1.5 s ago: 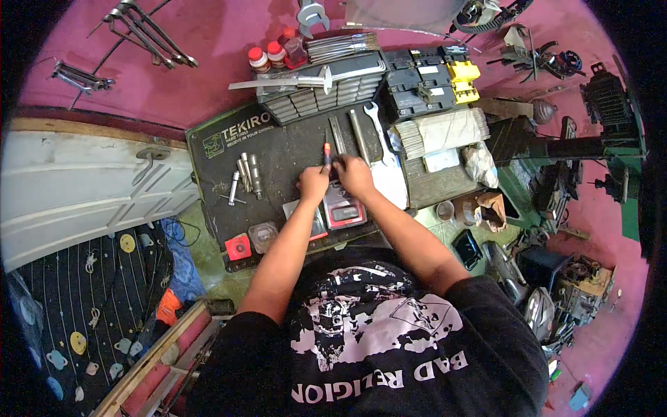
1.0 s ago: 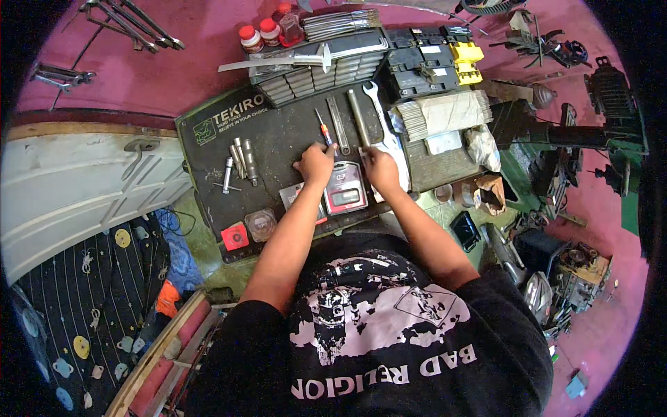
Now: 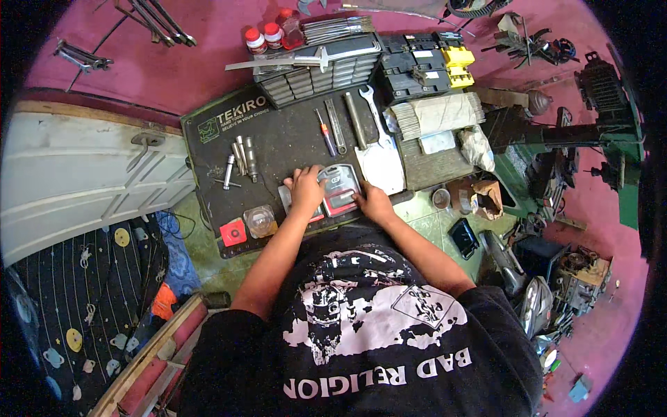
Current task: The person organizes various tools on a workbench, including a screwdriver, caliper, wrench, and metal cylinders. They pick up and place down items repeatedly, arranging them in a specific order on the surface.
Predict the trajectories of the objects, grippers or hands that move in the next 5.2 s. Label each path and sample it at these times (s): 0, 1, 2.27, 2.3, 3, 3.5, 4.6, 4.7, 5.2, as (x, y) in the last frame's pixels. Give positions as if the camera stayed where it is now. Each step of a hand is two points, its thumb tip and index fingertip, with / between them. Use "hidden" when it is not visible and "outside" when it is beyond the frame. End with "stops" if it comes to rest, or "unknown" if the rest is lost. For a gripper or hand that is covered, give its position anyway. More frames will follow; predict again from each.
thick dark metal cylinder: (251, 158) (251, 158) (251, 158) (251, 158) (251, 156) (274, 152) (298, 135) stops
left hand: (325, 182)/(320, 170) (324, 149)/(317, 133) (323, 139)/(319, 128) (323, 140)/(319, 128) (260, 166)/(245, 163) (285, 155)/(278, 160) (307, 143)/(298, 148) (306, 143)/(297, 147) (313, 143)/(294, 130)
right hand: (354, 195)/(360, 185) (342, 171)/(343, 159) (327, 156)/(331, 145) (326, 157)/(331, 146) (272, 187)/(280, 175) (286, 167)/(290, 162) (309, 153)/(312, 151) (309, 153)/(312, 151) (338, 153)/(340, 140)

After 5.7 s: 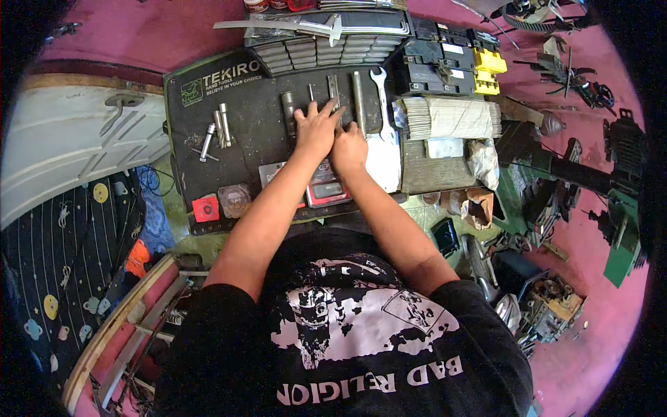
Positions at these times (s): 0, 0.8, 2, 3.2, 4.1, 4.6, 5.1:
slim silver socket tube: (225, 124) (225, 124) (225, 124) (247, 117) (273, 119) stops
left hand: (333, 124)/(342, 108) (331, 123)/(339, 108) (257, 162)/(254, 153) (255, 104)/(247, 108) (276, 109)/(266, 112) (236, 128)/(223, 131) (230, 120)/(217, 125)
right hand: (339, 136)/(339, 128) (338, 136)/(335, 126) (341, 175)/(341, 161) (245, 141)/(260, 142) (277, 140)/(287, 141) (246, 159)/(250, 151) (231, 142)/(236, 137)

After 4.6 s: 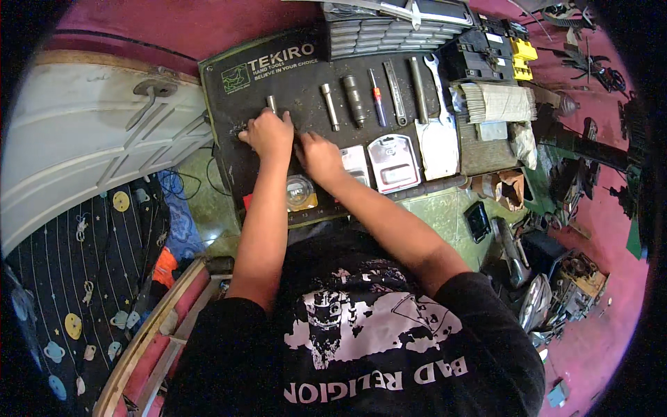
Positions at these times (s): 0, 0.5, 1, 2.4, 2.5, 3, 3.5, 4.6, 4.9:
fluted metal milling bit: (273, 108) (271, 108) (304, 112) stops
silver T-handle tap wrench: (259, 130) (259, 130) (259, 130) (262, 133) (264, 133) (270, 132) (273, 128) stops
left hand: (287, 115)/(272, 119) (279, 108)/(262, 114) (309, 113)/(297, 113) (256, 148)/(257, 141) (259, 149)/(260, 142) (268, 149)/(268, 141) (272, 144)/(272, 134) (297, 155)/(287, 128) (303, 135)/(300, 90)
right hand: (301, 147)/(304, 139) (279, 131)/(284, 126) (314, 133)/(318, 126) (279, 147)/(278, 144) (282, 148)/(279, 144) (293, 145)/(286, 141) (293, 135)/(297, 134) (338, 143)/(335, 124) (316, 134)/(307, 122)

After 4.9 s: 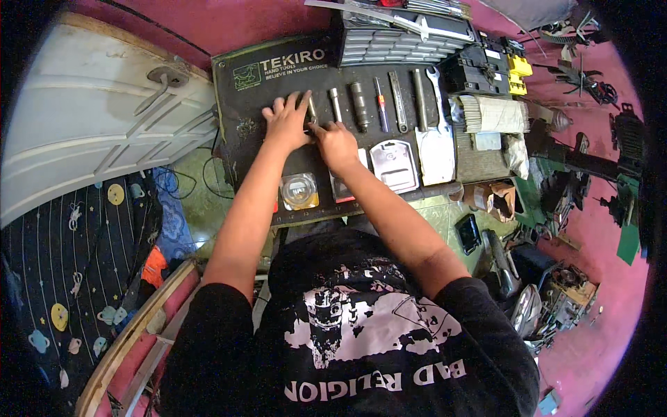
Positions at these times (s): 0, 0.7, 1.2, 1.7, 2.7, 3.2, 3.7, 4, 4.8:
left hand: (307, 137)/(308, 93) (310, 139)/(309, 94) (337, 135)/(331, 84) (334, 135)/(328, 84) (355, 138)/(346, 81) (364, 141)/(355, 83) (375, 136)/(372, 96) (374, 134)/(369, 94) (383, 119)/(382, 80)
right hand: (320, 137)/(312, 124) (325, 136)/(316, 124) (349, 135)/(336, 88) (348, 127)/(333, 86) (366, 138)/(355, 81) (388, 135)/(381, 73) (386, 139)/(378, 91) (384, 137)/(376, 90) (407, 134)/(396, 95)

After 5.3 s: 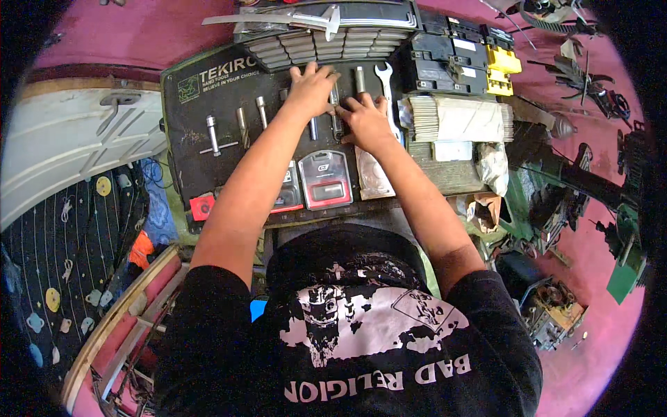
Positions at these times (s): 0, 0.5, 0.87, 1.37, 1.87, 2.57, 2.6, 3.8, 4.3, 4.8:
long steel rod: (361, 83) (363, 102) stops
left hand: (330, 111)/(337, 75) (348, 97)/(360, 70) (353, 94)/(363, 72) (354, 93)/(365, 67) (311, 155)/(308, 129) (322, 206)/(324, 179) (322, 205)/(324, 179) (289, 202)/(283, 180) (220, 205)/(211, 187) (218, 212)/(209, 192)
right hand: (348, 141)/(338, 109) (359, 130)/(373, 116) (358, 128)/(370, 119) (364, 131)/(376, 121) (381, 154)/(388, 133) (344, 195)/(337, 171) (345, 195)/(337, 171) (300, 196)/(295, 175) (266, 206)/(253, 179) (255, 207)/(241, 175)

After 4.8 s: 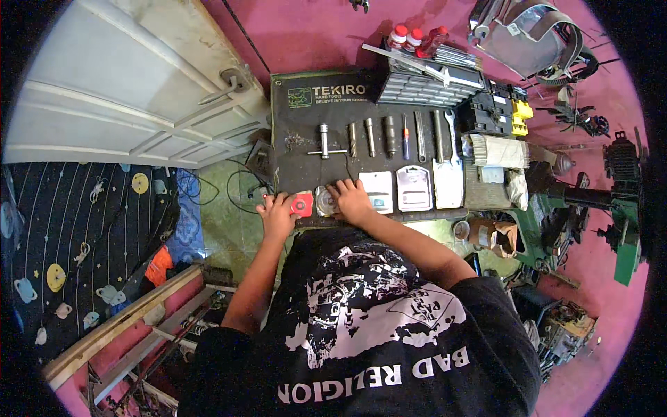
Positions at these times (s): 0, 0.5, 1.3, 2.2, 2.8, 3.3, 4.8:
silver vernier caliper: (411, 63) (411, 63) (411, 63) (411, 63) (411, 63) (411, 63) (429, 207)
left hand: (298, 217)/(294, 197) (297, 216)/(293, 195) (288, 152)/(286, 150) (406, 174)/(399, 171) (411, 171)/(406, 169) (381, 206)/(376, 204) (392, 207)/(388, 202)
right hand: (337, 216)/(329, 185) (338, 204)/(330, 184) (359, 203)/(359, 185) (405, 170)/(398, 168) (453, 76)/(460, 72) (457, 82)/(462, 70) (450, 212)/(449, 204)

